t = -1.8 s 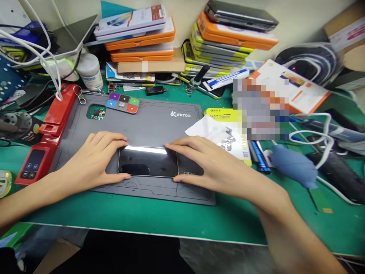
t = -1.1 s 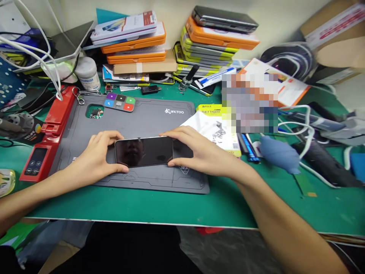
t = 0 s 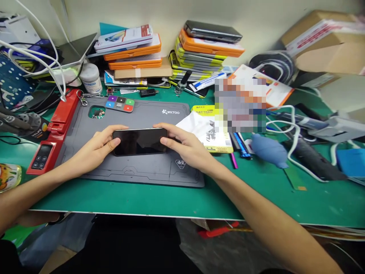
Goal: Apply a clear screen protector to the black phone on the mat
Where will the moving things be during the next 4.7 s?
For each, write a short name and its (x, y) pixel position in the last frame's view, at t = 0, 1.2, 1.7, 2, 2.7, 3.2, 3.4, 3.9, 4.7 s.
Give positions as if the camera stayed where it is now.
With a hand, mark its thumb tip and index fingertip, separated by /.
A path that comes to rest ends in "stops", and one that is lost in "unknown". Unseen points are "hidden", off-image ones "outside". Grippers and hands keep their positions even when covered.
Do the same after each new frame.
left hand: (122, 140)/(126, 130) (129, 155)/(128, 128) stops
right hand: (160, 139)/(152, 128) (171, 154)/(160, 156) (171, 154)/(164, 158) (169, 142)/(161, 143) (164, 141)/(158, 134) (157, 158)/(150, 147) (152, 166)/(146, 153) (139, 170)/(133, 159) (156, 155)/(151, 156)

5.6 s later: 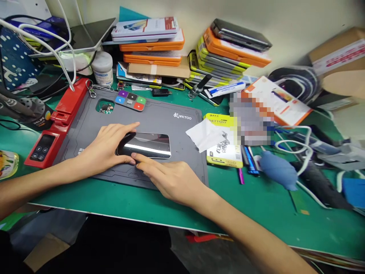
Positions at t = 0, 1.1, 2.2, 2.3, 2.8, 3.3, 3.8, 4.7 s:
left hand: (136, 159)/(139, 126) (136, 158)/(131, 127) (135, 158)/(130, 125) (136, 158)/(130, 125) (135, 158)/(132, 129) (136, 153)/(135, 128) (132, 159)/(137, 137) (122, 153)/(132, 144)
right hand: (150, 171)/(137, 169) (151, 164)/(147, 152) (139, 160)/(135, 145) (130, 161)/(126, 143) (178, 139)/(165, 142) (166, 159)/(159, 140) (170, 158)/(160, 144) (171, 157)/(163, 146)

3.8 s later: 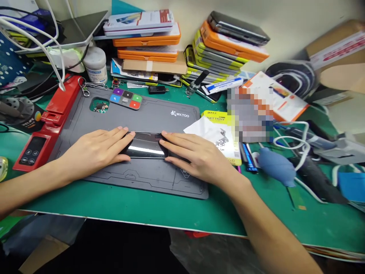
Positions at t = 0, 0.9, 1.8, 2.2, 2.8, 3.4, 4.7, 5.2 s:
left hand: (128, 158)/(133, 136) (117, 153)/(128, 143) (115, 153)/(127, 143) (115, 153)/(129, 145) (115, 153)/(129, 145) (115, 152)/(136, 146) (119, 150)/(133, 130) (124, 157)/(121, 129)
right hand: (167, 156)/(157, 142) (168, 156)/(160, 144) (169, 156)/(157, 143) (168, 155)/(158, 144) (169, 156)/(157, 143) (164, 157)/(159, 141) (164, 151)/(162, 129) (162, 156)/(162, 130)

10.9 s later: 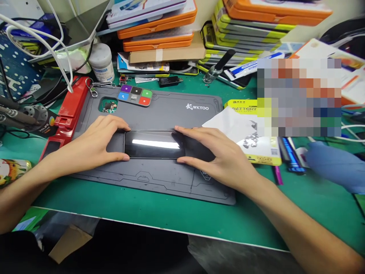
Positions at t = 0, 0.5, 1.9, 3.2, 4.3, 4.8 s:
right hand: (179, 157)/(175, 128) (178, 157)/(174, 128) (177, 157)/(174, 126) (177, 155)/(173, 125) (175, 158)/(171, 128) (174, 167)/(165, 153)

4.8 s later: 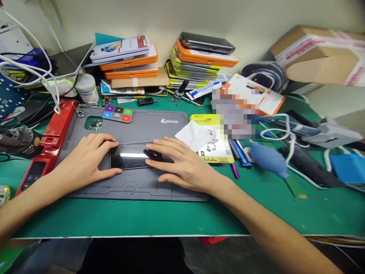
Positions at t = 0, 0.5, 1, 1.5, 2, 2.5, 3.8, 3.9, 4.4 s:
white cleaning cloth: (190, 134) (188, 135) (169, 147) (162, 146) (157, 152) (150, 157) (151, 145) (151, 148) (155, 150)
left hand: (122, 169)/(119, 146) (125, 169)/(133, 147) (122, 174)/(146, 161) (130, 170)/(129, 139) (131, 171)/(123, 136) (132, 171)/(124, 137) stops
right hand: (158, 175)/(149, 163) (188, 146)/(188, 141) (172, 159)/(167, 159) (159, 174)/(147, 151) (160, 171)/(145, 158) (150, 179)/(140, 163) (148, 168)/(137, 155) (146, 172)/(135, 157) (151, 169)/(146, 154)

